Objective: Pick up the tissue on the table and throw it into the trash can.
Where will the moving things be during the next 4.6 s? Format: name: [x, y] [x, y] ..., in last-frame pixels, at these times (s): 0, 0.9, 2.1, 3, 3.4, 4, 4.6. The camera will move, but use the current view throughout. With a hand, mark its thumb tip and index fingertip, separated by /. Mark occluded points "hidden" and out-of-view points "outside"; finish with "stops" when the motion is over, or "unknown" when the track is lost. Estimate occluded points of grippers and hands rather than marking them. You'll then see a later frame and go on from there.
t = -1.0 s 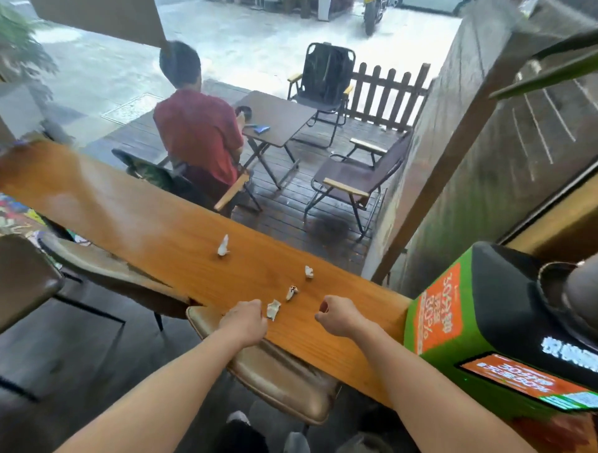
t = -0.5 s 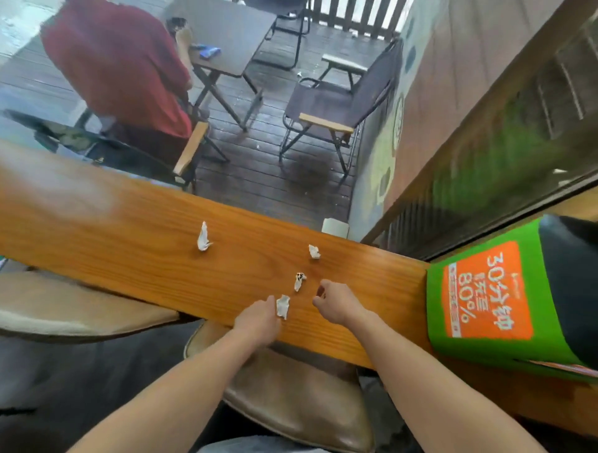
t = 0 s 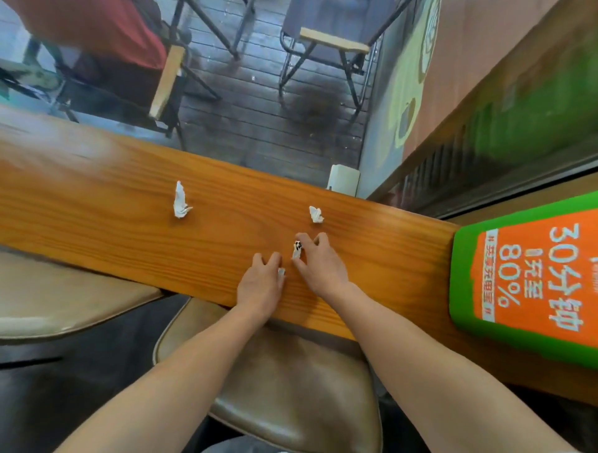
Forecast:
long twisted white tissue: [180, 201] [180, 201] [196, 206] hidden hidden hidden hidden
left hand: [284, 270]/[278, 260] [214, 234]/[218, 237] [178, 208]/[187, 204] [387, 335]/[377, 309] outside/[510, 448] [434, 411]/[441, 392] [384, 365]/[404, 361]
right hand: [295, 254]/[299, 235] [299, 222]/[305, 213] [286, 235]/[282, 234] [401, 360]/[407, 370] outside [444, 419]/[450, 420] [403, 372]/[405, 367]

